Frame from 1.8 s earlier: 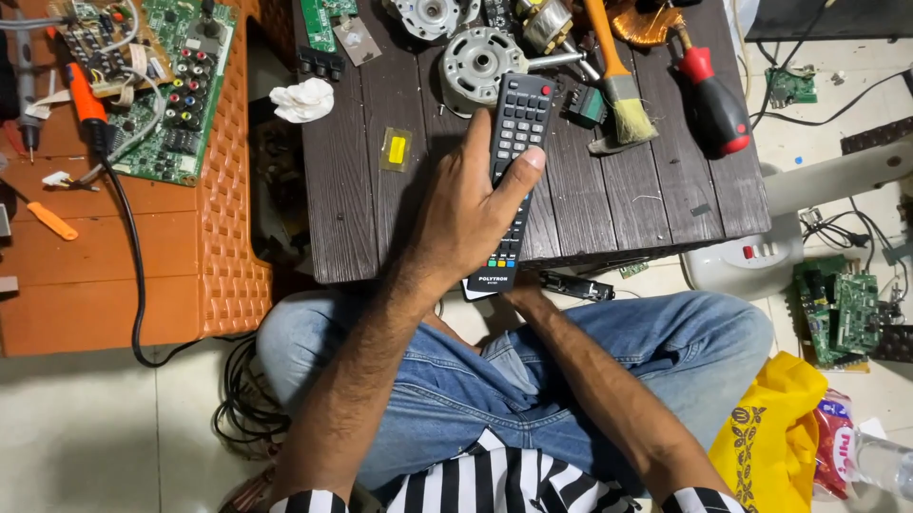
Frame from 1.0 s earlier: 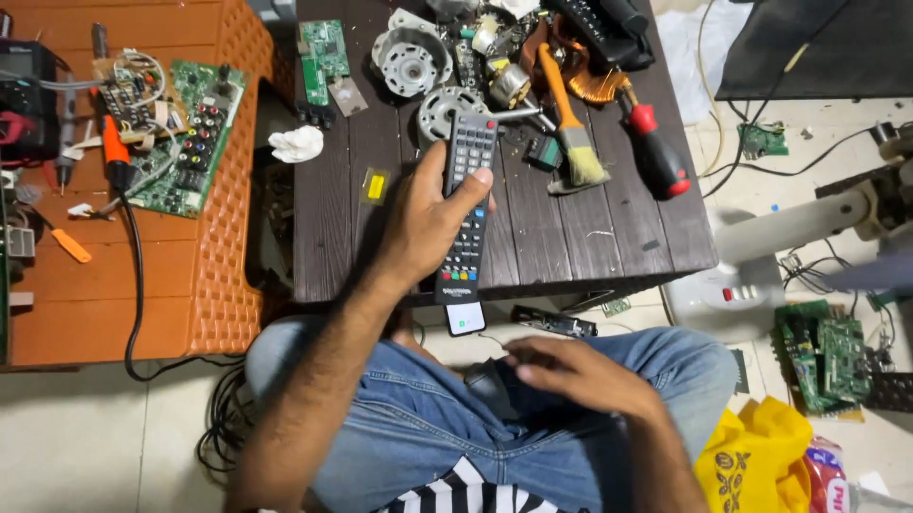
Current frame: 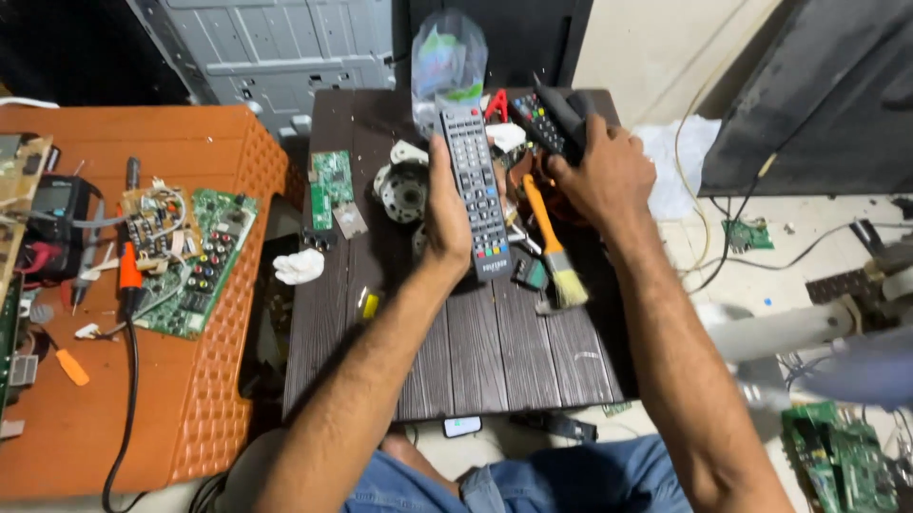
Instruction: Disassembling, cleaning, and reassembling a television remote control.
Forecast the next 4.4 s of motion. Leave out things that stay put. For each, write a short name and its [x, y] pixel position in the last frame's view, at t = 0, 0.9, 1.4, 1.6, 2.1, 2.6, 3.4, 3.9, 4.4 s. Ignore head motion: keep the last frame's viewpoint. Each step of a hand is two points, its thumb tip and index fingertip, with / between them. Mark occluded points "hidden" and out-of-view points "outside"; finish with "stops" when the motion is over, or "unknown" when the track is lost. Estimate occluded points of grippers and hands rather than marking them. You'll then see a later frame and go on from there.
black Polytron remote control: [475, 188] [469, 192] [469, 191] [469, 193] [455, 183] [457, 189] [447, 179] [467, 189] [467, 191]
remote control with blue buttons: [565, 120] [597, 82] [591, 92] [573, 90] [486, 131] [481, 138] [470, 129] [504, 148] [504, 155]
left hand: [428, 138]/[489, 139] [434, 140]/[484, 139] [438, 137]/[483, 146] [463, 142]/[485, 149] [479, 138]/[480, 132] [475, 141]/[485, 125] [466, 135]/[478, 119] [510, 165]/[506, 129] [503, 169]/[505, 141]
right hand: [553, 161]/[590, 129] [616, 126]/[614, 104] [628, 105]/[597, 108] [628, 93]/[585, 149] [538, 144]/[514, 205] [517, 169]/[494, 184] [513, 180]/[486, 165] [527, 160]/[490, 156] [528, 168]/[490, 150]

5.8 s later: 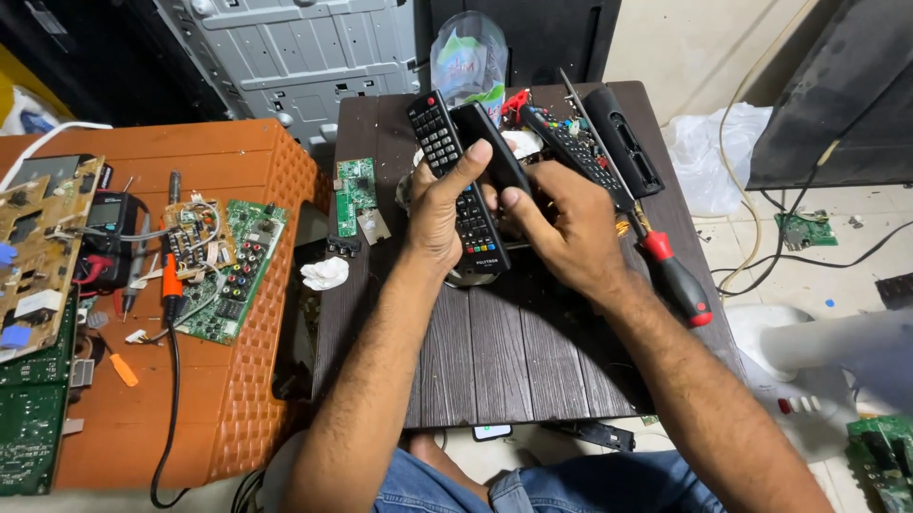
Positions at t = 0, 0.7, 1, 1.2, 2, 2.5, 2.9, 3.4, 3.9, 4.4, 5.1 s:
black Polytron remote control: [459, 185] [453, 189] [451, 186] [456, 184] [483, 205] [493, 222] [477, 251] stops
remote control with blue buttons: [495, 160] [490, 174] [488, 166] [497, 158] [511, 153] [502, 160] [493, 159] [411, 170] [415, 157] [395, 154] [418, 150]
left hand: [481, 150]/[478, 143] [461, 140]/[470, 147] [466, 136]/[471, 148] [466, 133]/[467, 147] [472, 134]/[458, 122] [467, 143]/[470, 125] [508, 150]/[505, 138] [370, 132]/[422, 143] [395, 136]/[423, 135] [344, 141]/[432, 123] [372, 164]/[447, 146]
right hand: [505, 197]/[508, 184] [500, 214]/[510, 180] [508, 205]/[505, 189] [516, 198]/[507, 191] [507, 188]/[524, 153] [498, 195]/[519, 159] [497, 203]/[512, 157] [483, 224]/[471, 197] [468, 241]/[468, 201] [484, 219]/[471, 198] [483, 230]/[476, 205]

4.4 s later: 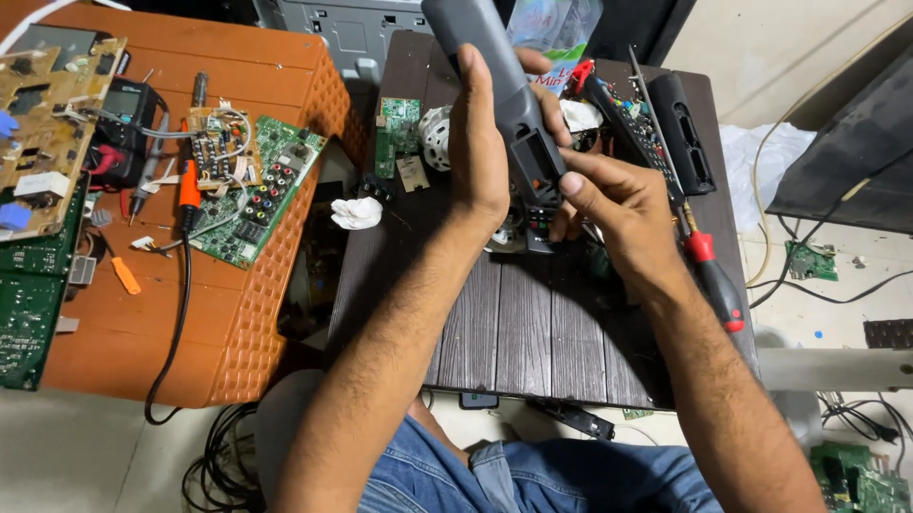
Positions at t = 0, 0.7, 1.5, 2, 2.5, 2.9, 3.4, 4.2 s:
remote control with blue buttons: [496, 93] [528, 92] [556, 99] [506, 98] [509, 98] [506, 107] [490, 121] [506, 130]
left hand: [461, 62]/[549, 65] [505, 92]/[572, 92] [555, 130]/[600, 121] [550, 98]/[570, 115] [523, 92]/[558, 78] [542, 101]/[542, 77] [531, 118]/[534, 96] [541, 125]/[542, 106]
right hand: [567, 184]/[553, 160] [562, 196]/[558, 168] [571, 189]/[576, 165] [698, 206]/[705, 180] [698, 281]/[716, 268] [648, 279]/[685, 252] [655, 311]/[658, 283] [754, 381]/[768, 359]

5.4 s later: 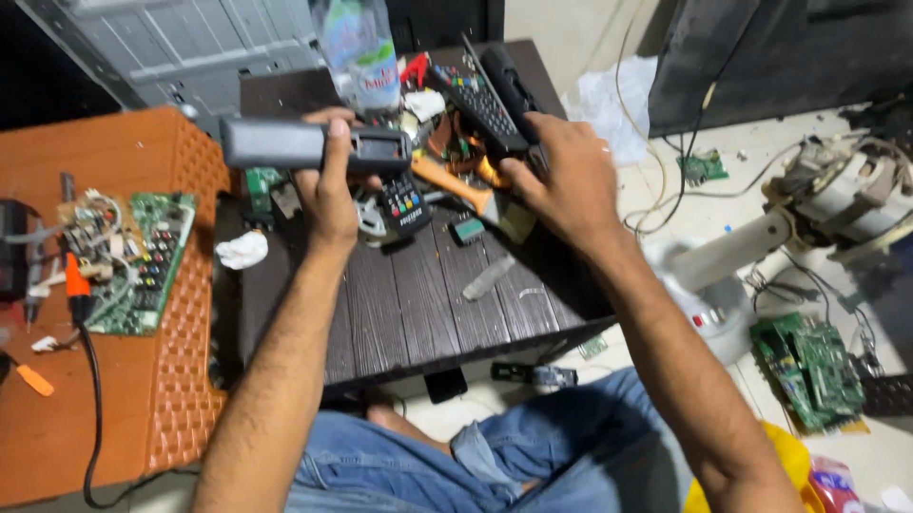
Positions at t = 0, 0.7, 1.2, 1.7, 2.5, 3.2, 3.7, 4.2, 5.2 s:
remote control with blue buttons: [317, 145] [279, 137] [294, 140] [268, 143] [317, 149] [324, 146] [331, 145] [336, 152] [369, 157]
rounded black remote with colored buttons: [481, 111] [530, 84] [468, 112] [434, 123] stops
small thin screwdriver: hidden hidden hidden hidden hidden [496, 161] [547, 119] [463, 151] [449, 158]
left hand: [340, 124]/[350, 113] [282, 107]/[304, 101] [301, 122]/[321, 107] [268, 124]/[291, 100] [329, 136]/[346, 115] [348, 137]/[353, 107] [365, 134]/[357, 113] [381, 141]/[362, 119] [412, 150]/[382, 120]
right hand: [514, 166]/[532, 120] [584, 104]/[564, 112] [512, 138]/[504, 124] [506, 154]/[485, 132] [511, 176]/[504, 151] [510, 162]/[506, 147] [568, 96]/[585, 104] [486, 150]/[518, 159] [467, 172]/[483, 178]

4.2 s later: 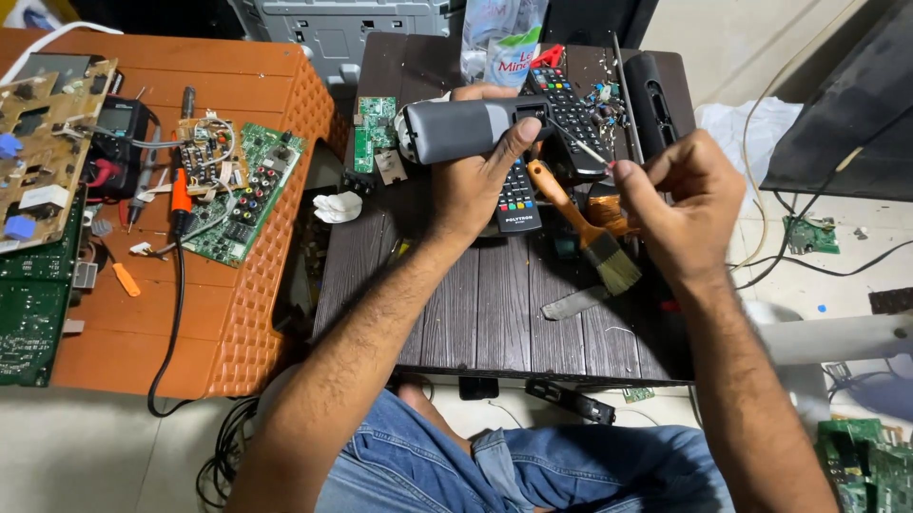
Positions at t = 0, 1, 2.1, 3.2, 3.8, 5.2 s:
remote control with blue buttons: [475, 128] [509, 143] [492, 132] [492, 129] [486, 123] [503, 134]
left hand: [530, 130]/[510, 101] [561, 148]/[533, 108] [543, 131]/[516, 106] [530, 122]/[515, 102] [523, 120]/[516, 106] [546, 142]/[549, 134]
right hand: [628, 167]/[663, 187] [597, 184]/[617, 197] [601, 174]/[607, 154] [598, 177]/[602, 157] [596, 187]/[597, 166] [629, 181]/[622, 176]

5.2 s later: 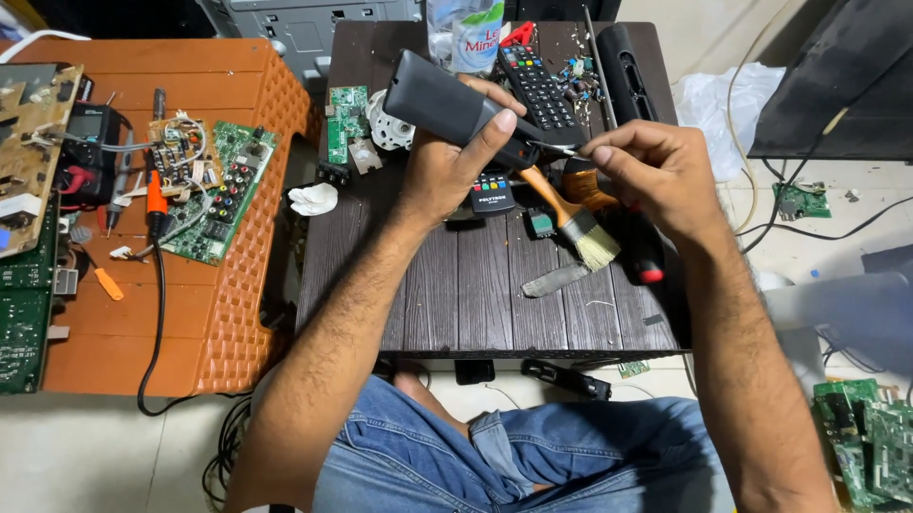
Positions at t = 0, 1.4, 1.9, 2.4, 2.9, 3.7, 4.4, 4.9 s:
remote control with blue buttons: [464, 114] [476, 115] [463, 102] [458, 101] [457, 103] [443, 96] [453, 101] [477, 110]
small thin screwdriver: [576, 151] [572, 178] [562, 177] [566, 183] [557, 171] [544, 175] [560, 158] [554, 166]
left hand: [508, 119]/[512, 111] [513, 132]/[514, 134] [497, 110]/[512, 127] [485, 102]/[511, 121] [491, 110]/[499, 128] [464, 100]/[491, 121] [477, 103]/[506, 117] [494, 120]/[519, 128]
right hand: [600, 155]/[593, 151] [588, 184]/[577, 170] [578, 185]/[562, 172] [581, 188]/[567, 179] [574, 179]/[565, 164] [562, 190]/[548, 173] [542, 170]/[535, 173] [528, 193]/[531, 187]

